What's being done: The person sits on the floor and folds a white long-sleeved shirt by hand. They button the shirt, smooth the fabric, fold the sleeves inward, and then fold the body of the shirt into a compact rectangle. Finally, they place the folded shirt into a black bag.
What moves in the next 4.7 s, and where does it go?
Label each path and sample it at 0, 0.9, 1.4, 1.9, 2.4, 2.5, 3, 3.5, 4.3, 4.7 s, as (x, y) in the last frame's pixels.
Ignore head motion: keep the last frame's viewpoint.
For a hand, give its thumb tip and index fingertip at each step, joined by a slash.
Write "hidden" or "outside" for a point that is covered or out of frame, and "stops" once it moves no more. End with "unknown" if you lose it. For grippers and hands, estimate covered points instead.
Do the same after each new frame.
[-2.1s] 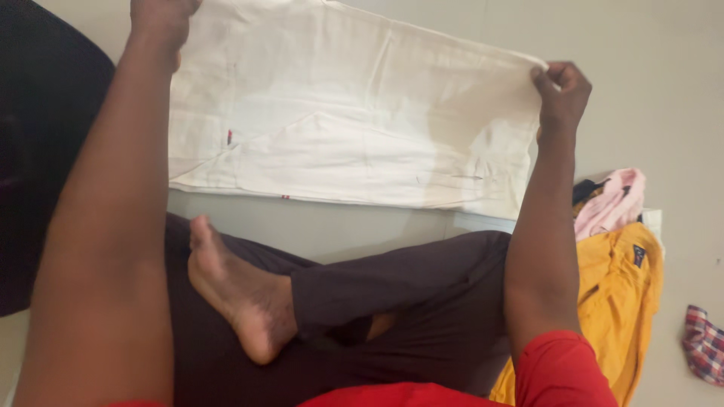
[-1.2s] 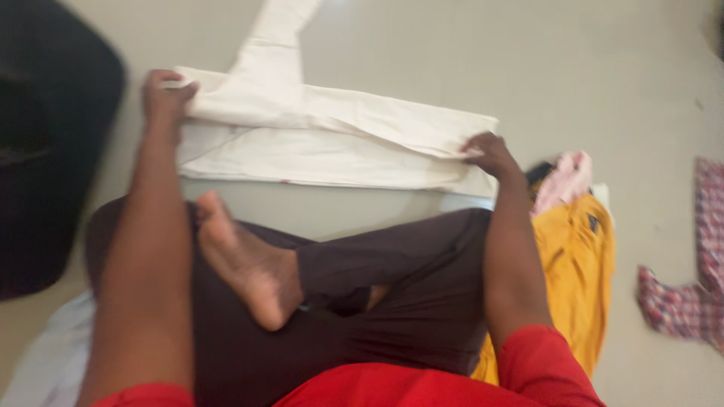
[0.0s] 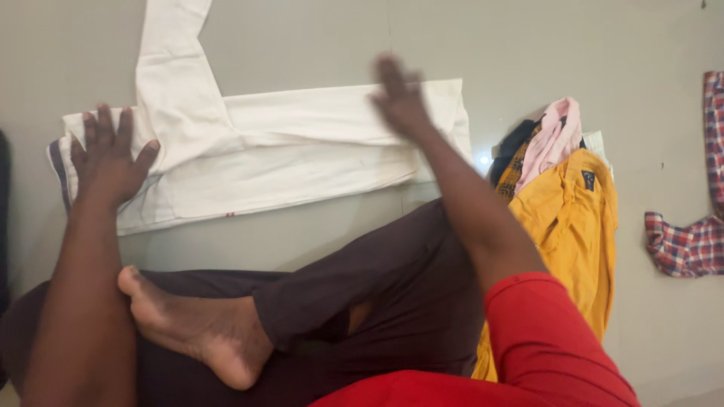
white long-sleeved shirt: (266, 149) (266, 149) (266, 149) (261, 145) (278, 143) (273, 145) (263, 181) (276, 168) (267, 147) (266, 152)
left hand: (157, 145)/(125, 108) (117, 144)/(91, 114) (125, 73)/(105, 61) outside (195, 195)/(189, 171) (145, 200)/(130, 185) (156, 202)/(107, 151) (142, 207)/(154, 173) (153, 161)/(135, 151) (128, 154)/(119, 141)
right hand: (370, 97)/(379, 60) (354, 142)/(360, 120) (318, 122)/(324, 106) (318, 91)/(319, 88) (324, 112)/(324, 110) (328, 108)/(330, 109) (258, 313)/(241, 298) (333, 174)/(323, 165) (422, 100)/(426, 94) (427, 105)/(428, 102)

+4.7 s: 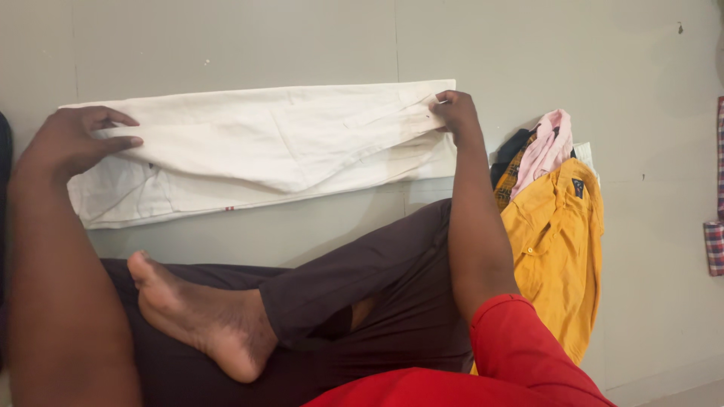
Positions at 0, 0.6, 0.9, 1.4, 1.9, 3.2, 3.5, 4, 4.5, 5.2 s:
white long-sleeved shirt: (269, 145) (288, 141) (287, 140) (265, 137) (264, 137) (272, 132) (272, 132) (274, 129) (269, 136) (265, 125)
left hand: (131, 140)/(122, 127) (97, 108)/(94, 104) (51, 97)/(46, 95) (74, 108)/(29, 95) (285, 189)/(272, 156) (255, 133)/(218, 104) (127, 111)/(82, 113) (106, 106)/(93, 111) (83, 116)/(51, 94) (64, 92)/(57, 93)
right hand: (430, 105)/(431, 102) (436, 100)/(439, 96) (441, 101)/(443, 99) (434, 90)/(443, 94) (429, 107)/(440, 91) (356, 112)/(372, 79) (361, 107)/(375, 78) (418, 96)/(429, 84) (241, 184)/(230, 179) (243, 155)/(234, 155)

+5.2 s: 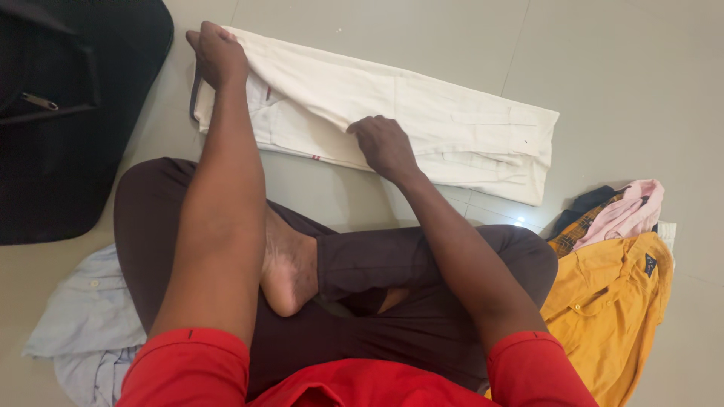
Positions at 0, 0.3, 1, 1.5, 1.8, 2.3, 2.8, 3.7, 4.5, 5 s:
left hand: (228, 38)/(224, 37) (243, 40)/(220, 28) (293, 88)/(280, 62) (289, 66)/(252, 40) (366, 118)/(351, 80) (372, 113)/(357, 77) (373, 112)/(359, 75) (285, 50)/(252, 22) (381, 106)/(371, 67) (383, 107)/(373, 70)
right hand: (359, 135)/(351, 132) (346, 146)/(342, 134) (349, 149)/(346, 117) (356, 143)/(358, 111) (471, 102)/(480, 87) (510, 107)/(539, 98) (467, 105)/(487, 79) (438, 114)/(448, 85) (515, 103)/(544, 87) (477, 128)/(502, 100)

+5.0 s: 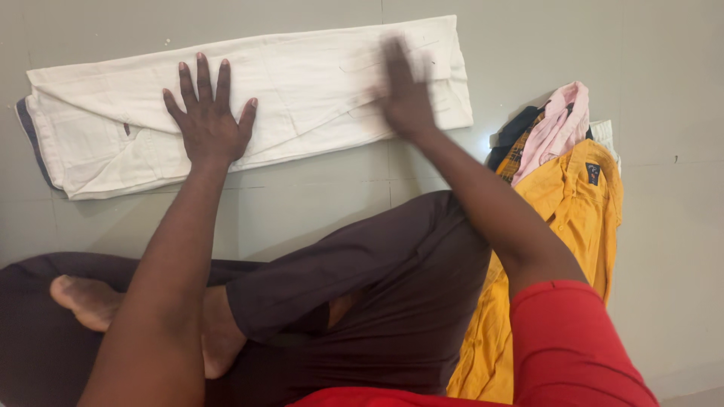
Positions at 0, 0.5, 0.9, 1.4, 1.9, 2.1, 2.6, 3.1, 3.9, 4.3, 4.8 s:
white long-sleeved shirt: (251, 102) (251, 102) (251, 102) (251, 102) (251, 102) (251, 102) (276, 123) (294, 118) (234, 133) (222, 130) (222, 126)
left hand: (254, 101)/(223, 60) (252, 97)/(222, 57) (255, 100)/(224, 58) (263, 124)/(234, 84) (259, 120)/(229, 79) (260, 120)/(230, 78) (263, 121)/(234, 79) (375, 123)/(360, 82) (265, 93)/(295, 82) (263, 115)/(274, 104) (265, 102)/(275, 89)
right hand: (373, 86)/(388, 45) (434, 73)/(456, 40) (380, 71)/(387, 32) (399, 81)/(409, 51) (482, 44)/(489, 34) (440, 79)/(477, 76) (437, 82)/(464, 65) (457, 82)/(470, 62) (349, 41)/(348, 42) (363, 51)/(368, 41) (318, 80)/(330, 43)

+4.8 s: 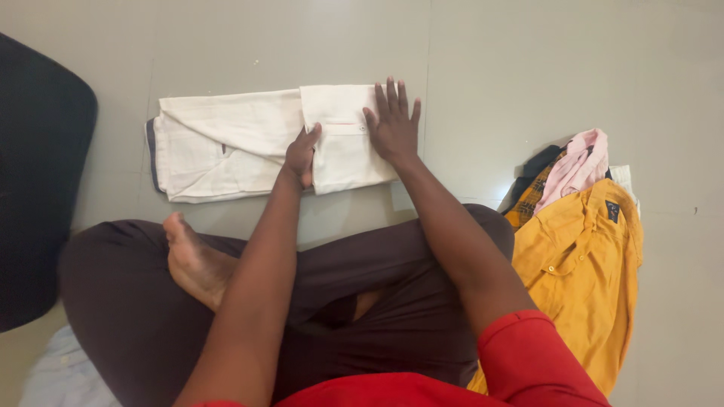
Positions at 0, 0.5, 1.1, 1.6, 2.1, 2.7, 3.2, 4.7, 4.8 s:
white long-sleeved shirt: (283, 140) (278, 141) (279, 137) (281, 138) (385, 146) (344, 148) (341, 149) (346, 143) (349, 140)
left hand: (320, 124)/(328, 115) (313, 118)/(327, 110) (321, 134)/(296, 94) (323, 133)/(298, 105) (309, 128)/(313, 119) (297, 126)/(314, 122) (304, 134)/(287, 130) (306, 116)/(301, 97) (304, 118)/(299, 95)
right hand: (365, 111)/(379, 83) (358, 119)/(365, 92) (364, 116)/(373, 88) (385, 114)/(397, 112) (487, 103)/(479, 95) (361, 111)/(369, 110) (359, 122)/(374, 92) (371, 107)/(376, 98) (379, 116)/(383, 90)

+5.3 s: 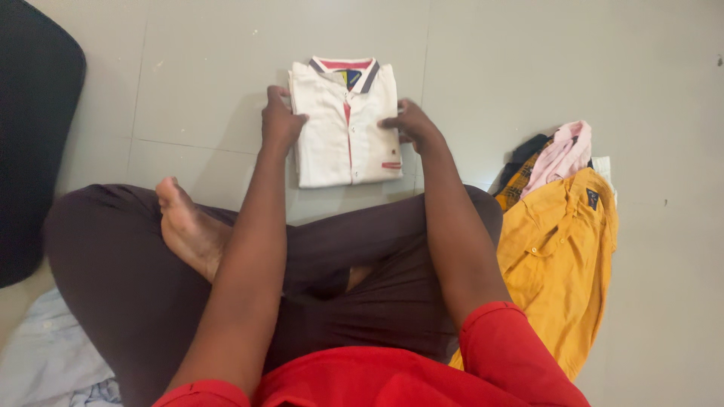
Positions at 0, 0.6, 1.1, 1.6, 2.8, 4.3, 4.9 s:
white long-sleeved shirt: (346, 124) (346, 137) (346, 135) (345, 137) (333, 134) (333, 134) (334, 124)
left hand: (307, 117)/(286, 95) (299, 144)/(284, 133) (309, 156)/(297, 156) (308, 160)/(292, 159) (338, 120)/(313, 88) (300, 140)/(260, 124) (308, 152)/(284, 137)
right hand: (378, 124)/(385, 108) (396, 142)/(406, 127) (388, 166)/(398, 159) (385, 181)/(391, 168) (343, 122)/(369, 92) (385, 123)/(379, 119) (372, 119)/(386, 120)

